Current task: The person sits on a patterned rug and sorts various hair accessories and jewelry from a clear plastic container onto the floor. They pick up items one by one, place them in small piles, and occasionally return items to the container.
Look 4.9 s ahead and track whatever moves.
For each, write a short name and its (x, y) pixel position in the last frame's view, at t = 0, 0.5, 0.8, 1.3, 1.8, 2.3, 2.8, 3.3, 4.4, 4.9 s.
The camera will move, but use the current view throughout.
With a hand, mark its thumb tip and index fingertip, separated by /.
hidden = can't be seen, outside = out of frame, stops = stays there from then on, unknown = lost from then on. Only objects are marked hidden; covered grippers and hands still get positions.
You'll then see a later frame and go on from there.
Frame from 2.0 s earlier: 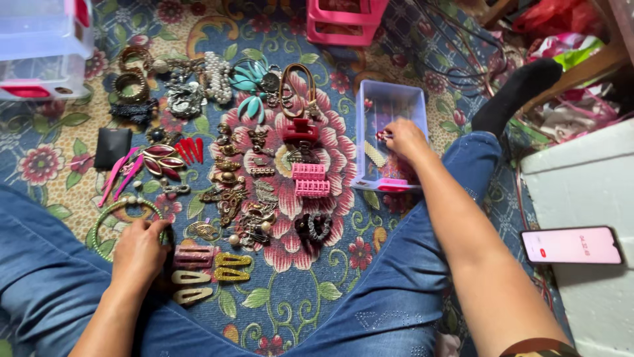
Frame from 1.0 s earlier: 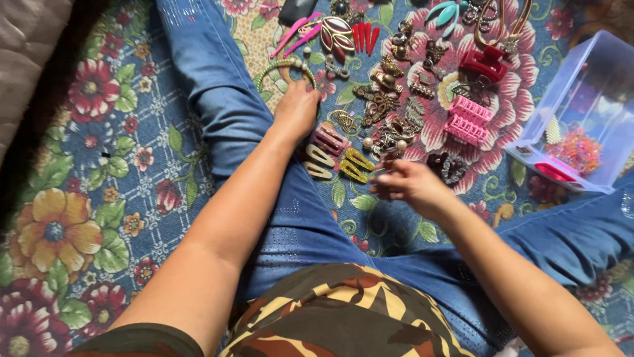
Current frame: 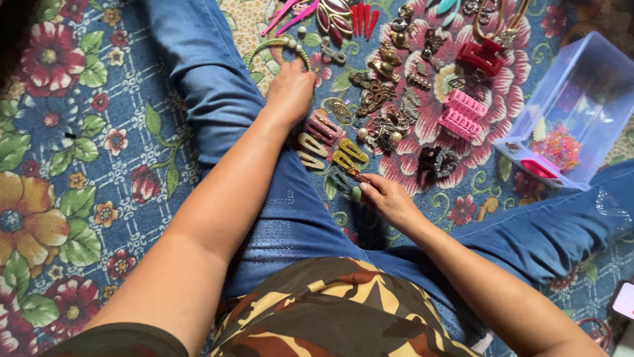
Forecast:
red and white dotted hair clip: (355, 175) (333, 178) (324, 177) (327, 180) (337, 186) stops
white pearl hair clip: (539, 130) (539, 130) (539, 130) (539, 130) (539, 130) (547, 124) (583, 111) (384, 174) (372, 181) (368, 180)
left hand: (305, 89)/(310, 84) (306, 94)/(309, 83) (308, 96)/(309, 81) (308, 100)/(307, 84) (322, 105)/(321, 86) (322, 105)/(322, 91) (320, 100)/(318, 88) (312, 93)/(308, 84) (307, 80)/(310, 77) (311, 82)/(312, 80)
right hand: (364, 184)/(361, 177) (347, 188)/(342, 172) (333, 192)/(331, 185) (343, 201)/(338, 185) (450, 148)/(455, 142) (562, 130)/(567, 126) (584, 114)/(592, 105) (396, 173)/(392, 169) (381, 177)/(383, 175) (374, 189)/(383, 172)

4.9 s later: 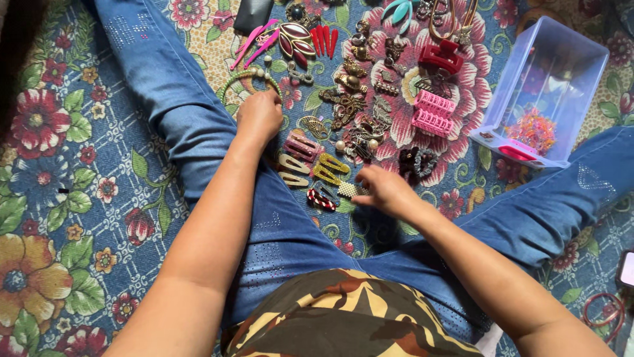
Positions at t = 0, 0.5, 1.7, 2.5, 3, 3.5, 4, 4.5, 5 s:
small hair tie with red bead: (532, 52) (532, 52) (532, 52) (532, 52) (539, 58) (553, 66) (409, 143) (376, 160) (385, 170)
left hand: (276, 105)/(278, 102) (281, 104)/(281, 101) (288, 104)/(285, 101) (289, 109)/(285, 104) (285, 104)/(281, 97) (272, 89)/(272, 87) (268, 88)/(268, 87) (279, 95)/(277, 92) (281, 93)/(281, 91)
right hand: (355, 198)/(361, 180) (352, 188)/(370, 178) (526, 139)/(544, 124) (568, 119)/(569, 111) (545, 67)/(555, 51) (565, 56)/(563, 56) (429, 126)/(418, 122) (382, 167)/(379, 150) (386, 174)/(386, 168)

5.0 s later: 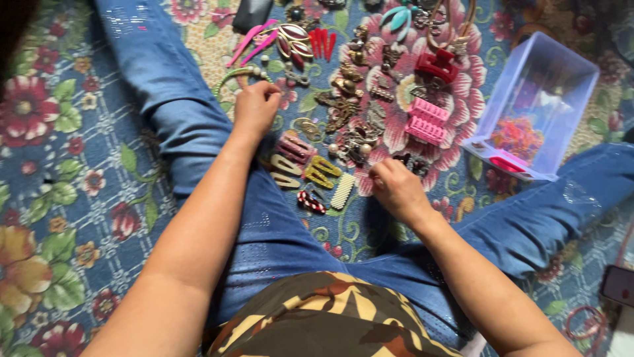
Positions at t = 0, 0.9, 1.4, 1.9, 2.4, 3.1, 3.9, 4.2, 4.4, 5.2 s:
clear plastic drawer with pink handle: (532, 107) (532, 107) (544, 124) (546, 96) (395, 141) (375, 159) (373, 154) (389, 158) (393, 161) (403, 173)
small hair tie with red bead: (374, 177) (422, 183) (428, 180) (428, 180) hidden hidden hidden hidden hidden hidden
bunch of colorful small rubber bands: (516, 136) (516, 136) (527, 151) (539, 130) (443, 142) (360, 156) (368, 155) (380, 157) (379, 155) (364, 175)
left hand: (276, 94)/(276, 92) (276, 97)/(275, 95) (287, 93)/(284, 90) (288, 91)/(288, 89) (304, 116)/(318, 109) (320, 134)/(328, 139) (317, 143)/(320, 136) (335, 155)/(330, 136) (339, 157)/(334, 138) (349, 164)/(342, 149)
right hand: (375, 181)/(375, 174) (428, 186)/(425, 175) (523, 167)/(503, 174) (528, 155)/(518, 156) (481, 169)/(484, 172) (461, 174)/(459, 178) (469, 185)/(470, 177) (416, 186)/(443, 157) (393, 187)/(410, 155) (389, 172)/(389, 154)

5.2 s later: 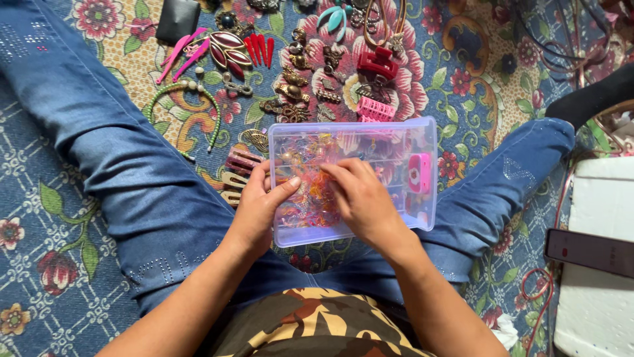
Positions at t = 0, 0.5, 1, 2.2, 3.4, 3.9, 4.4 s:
clear plastic drawer with pink handle: (352, 181) (351, 181) (351, 181) (343, 172) (337, 166) (344, 165) (344, 170)
bunch of colorful small rubber bands: (312, 190) (314, 186) (298, 186) (293, 199) (313, 182) (304, 187) (309, 191)
left hand: (295, 181)/(287, 163) (297, 182)/(288, 160) (297, 181)/(290, 160) (287, 174)/(281, 157) (281, 167)/(278, 151) (284, 168)/(282, 152) (285, 170)/(284, 154)
right hand: (337, 183)/(334, 164) (347, 164)/(339, 142) (300, 172)/(306, 140) (293, 216)/(289, 172) (321, 194)/(331, 168) (313, 191)/(320, 152) (333, 195)/(331, 176)

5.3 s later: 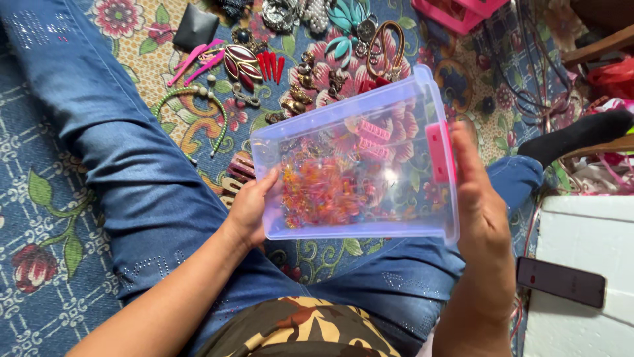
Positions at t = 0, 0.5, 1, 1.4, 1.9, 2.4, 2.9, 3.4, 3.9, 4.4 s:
clear plastic drawer with pink handle: (357, 164) (340, 146) (336, 125) (369, 121) (348, 157) (315, 129) (320, 134) (325, 138) (318, 133) (325, 138)
bunch of colorful small rubber bands: (319, 190) (284, 177) (284, 169) (319, 177) (340, 210) (334, 189) (321, 188) (309, 196) (301, 197) (345, 191)
left hand: (275, 170)/(293, 169) (245, 153)/(274, 149) (241, 151)/(272, 143) (282, 183)/(296, 148) (298, 198)/(300, 147) (281, 188)/(280, 133) (285, 181)/(273, 132) (293, 187)/(280, 143) (286, 178)/(273, 138) (276, 177)/(277, 139)
right hand: (476, 188)/(482, 130) (450, 240)/(464, 154) (429, 220)/(468, 155) (398, 170)/(399, 138) (424, 175)/(409, 127) (412, 197)/(424, 123) (389, 161)/(396, 139) (329, 180)/(337, 151) (325, 188)/(316, 159) (298, 192)/(276, 168)

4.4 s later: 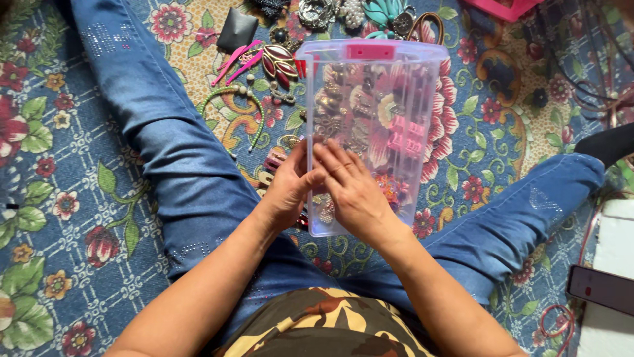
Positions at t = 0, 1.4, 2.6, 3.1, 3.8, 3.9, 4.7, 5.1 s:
clear plastic drawer with pink handle: (369, 137) (353, 129) (349, 129) (348, 131) (338, 135) (339, 136) (344, 138) (344, 138)
bunch of colorful small rubber bands: (386, 190) (342, 189) (345, 188) (346, 188) (345, 191) (342, 192) (335, 197) (349, 193)
left hand: (320, 173)/(321, 138) (327, 170)/(315, 140) (321, 167)/(314, 139) (331, 179)/(314, 146) (320, 171)/(311, 146) stops
right hand: (339, 189)/(319, 164) (340, 208)/(358, 164) (373, 187)/(380, 165) (341, 207)/(362, 165) (363, 192)/(366, 167) (371, 189)/(372, 166) (342, 205)/(339, 189) (380, 196)/(369, 173)

